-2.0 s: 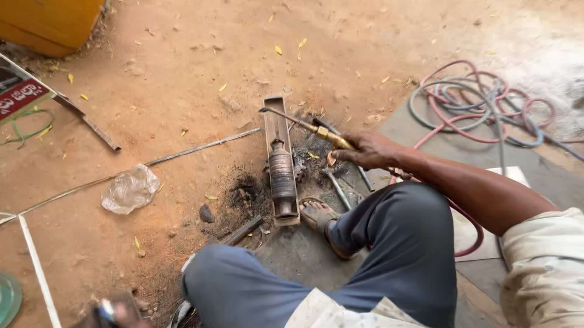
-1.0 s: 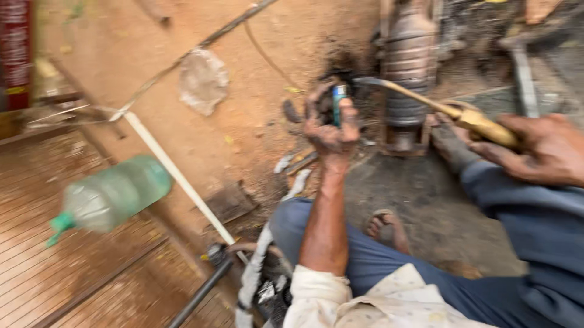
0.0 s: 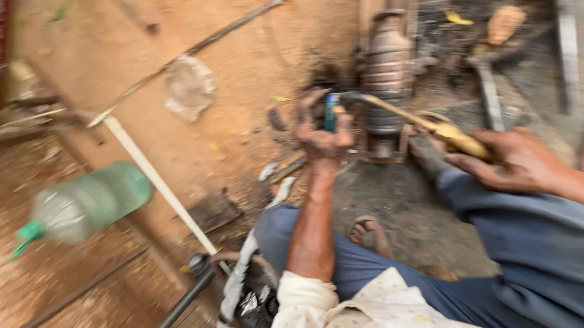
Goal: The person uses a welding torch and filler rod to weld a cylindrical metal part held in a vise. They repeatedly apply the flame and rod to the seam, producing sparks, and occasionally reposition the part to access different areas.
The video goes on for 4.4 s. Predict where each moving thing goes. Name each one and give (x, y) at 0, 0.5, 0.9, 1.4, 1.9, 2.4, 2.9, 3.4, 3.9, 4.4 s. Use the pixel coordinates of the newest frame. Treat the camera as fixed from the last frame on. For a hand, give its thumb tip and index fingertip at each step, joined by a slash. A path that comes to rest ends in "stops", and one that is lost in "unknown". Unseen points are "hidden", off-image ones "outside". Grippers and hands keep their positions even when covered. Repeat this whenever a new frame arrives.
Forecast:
brass welding torch: (443, 131) (432, 137) (508, 122) (497, 155) (498, 170) (494, 195) (498, 206) (493, 198) (496, 193) (502, 192)
blue lighter: (331, 111) (307, 130) (237, 228) hidden hidden hidden hidden hidden hidden hidden
thin copper filler rod: (279, 53) (250, 74) (241, 136) (231, 207) (222, 272) (283, 214) (291, 212) stops
left hand: (339, 108)/(322, 91) (315, 117)/(300, 106) (247, 232)/(232, 227) (309, 268)/(299, 268) (229, 286)/(189, 303) (319, 201)/(310, 194) (332, 198)/(320, 194) (328, 193)/(318, 191) (332, 187)/(321, 183) (337, 186)/(325, 182)
right hand: (447, 164)/(452, 143) (438, 167)/(440, 154) (494, 151)/(497, 142) (491, 180)/(495, 172) (494, 199)/(497, 189) (488, 219)/(489, 210) (489, 227)/(498, 223) (485, 222)/(491, 214) (489, 217)/(493, 206) (494, 214)/(500, 205)

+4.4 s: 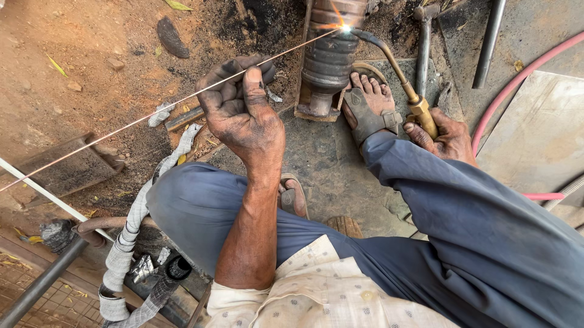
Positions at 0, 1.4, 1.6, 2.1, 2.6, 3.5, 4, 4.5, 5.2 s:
brass welding torch: (419, 107) (413, 124) (416, 130) (421, 133) (426, 140) (431, 142) (430, 144) (428, 151) (427, 155)
thin copper filler rod: (172, 105) (175, 132) (181, 138) (190, 146) (203, 157) (208, 156) (208, 159) (210, 167) (209, 171)
left hand: (253, 73)/(235, 64) (258, 99)/(239, 91) (263, 104)/(245, 97) (270, 111)/(253, 104) (283, 122)/(266, 115) (291, 121)/(276, 115) (291, 125)/(276, 119) (290, 133)/(276, 127) (290, 137)/(275, 132)
right hand: (408, 129)/(412, 121) (403, 146)/(408, 137) (406, 150)/(410, 140) (410, 154)/(414, 147) (416, 159)/(419, 151) (420, 161)/(423, 154) (419, 164)/(423, 157) (418, 170)/(421, 164) (415, 175)/(419, 167)

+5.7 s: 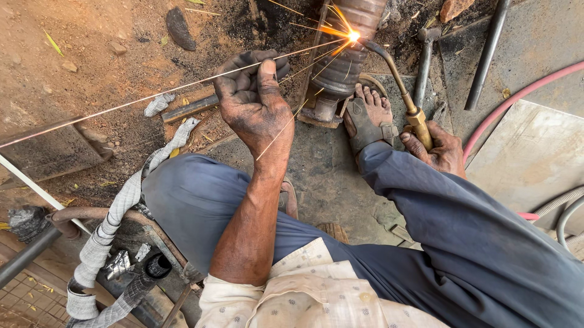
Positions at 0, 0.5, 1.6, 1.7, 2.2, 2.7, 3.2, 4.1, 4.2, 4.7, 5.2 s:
brass welding torch: (415, 118) (413, 121) (399, 125) (398, 126) (397, 130) (398, 132) (403, 136) (403, 140) (403, 141) (400, 141) (399, 144)
thin copper filler rod: (173, 89) (183, 93) (159, 98) (157, 99) (159, 106) (161, 109) (179, 114) (179, 122) (178, 124) (173, 122) (172, 125)
left hand: (268, 63)/(252, 54) (265, 73)/(247, 64) (248, 76)/(232, 67) (246, 77)/(230, 70) (249, 82)/(232, 75) (254, 84)/(237, 77) (261, 92)/(245, 85) (265, 99)/(249, 91) stops
right hand: (403, 138)/(408, 131) (400, 143)/(405, 136) (387, 145)/(392, 139) (386, 145)/(390, 138) (385, 149)/(390, 143) (385, 150)/(390, 143) (391, 155)/(396, 150) (392, 160)/(397, 153) (391, 160)/(395, 154) (387, 160)/(393, 153) (387, 163)/(392, 158)

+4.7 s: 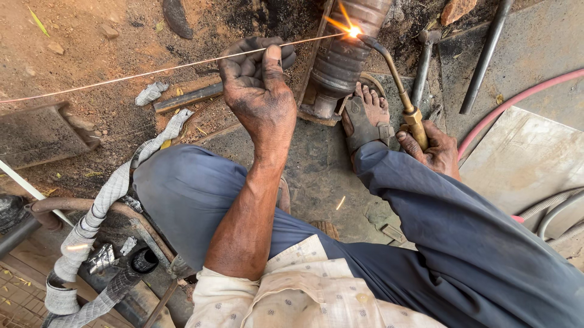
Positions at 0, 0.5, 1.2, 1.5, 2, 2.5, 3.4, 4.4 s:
thin copper filler rod: (173, 68) (171, 73) (180, 85) (183, 87) (180, 87) (180, 88) (183, 90) (183, 85)
left hand: (276, 51)/(259, 41) (274, 56)/(258, 46) (281, 67)/(265, 57) (283, 68)/(267, 60) (283, 68)/(267, 60) (285, 69)/(269, 59) (287, 72)/(271, 62) (288, 65)/(271, 56)

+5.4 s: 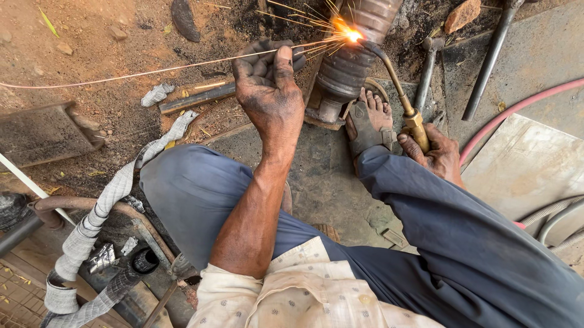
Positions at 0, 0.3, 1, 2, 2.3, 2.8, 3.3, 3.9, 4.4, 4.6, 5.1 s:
brass welding torch: (412, 119) (413, 120) (414, 121) (468, 111) (471, 108) (471, 112) (444, 119) (422, 127) stops
thin copper filler rod: (173, 68) (176, 68) (186, 73) (343, 103) (377, 110) (370, 119) (360, 130) (219, 77) (215, 98) stops
ribbed cylindrical metal part: (353, 44) (353, 44) (353, 44) (360, 51) (358, 48) (359, 43) (357, 48) (363, 53) stops
left hand: (286, 51)/(269, 41) (289, 51)/(272, 42) (288, 57)/(271, 46) (353, 126)/(324, 104) (353, 125)/(323, 109) (350, 126)/(323, 110) (353, 133)/(314, 107) (291, 78)/(282, 66) (304, 76)/(295, 66) (306, 75)/(296, 65) (309, 71)/(299, 60)
right hand: (400, 139)/(404, 133) (402, 140)/(404, 133) (402, 141)/(406, 138) (447, 126)/(450, 122) (447, 125)/(452, 120) (447, 128)/(452, 123) (427, 141)/(422, 139) (407, 150)/(409, 146) (405, 152)/(406, 144) (406, 151)/(407, 141) (406, 147)/(408, 139)

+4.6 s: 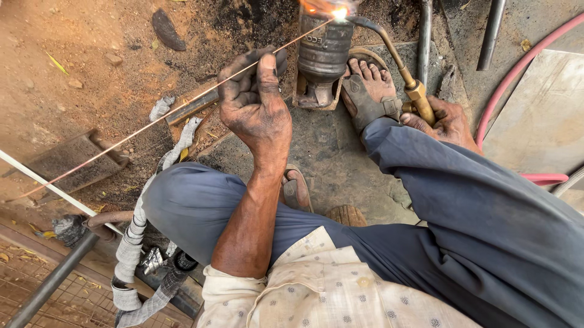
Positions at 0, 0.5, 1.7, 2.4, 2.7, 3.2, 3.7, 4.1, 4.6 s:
left hand: (268, 64)/(257, 56) (270, 59)/(258, 51) (277, 56)/(266, 48) (275, 53)/(265, 45) (276, 54)/(266, 46) (274, 55)/(264, 49) (273, 60)/(265, 52) (273, 62)/(264, 53) (274, 66)/(267, 57)

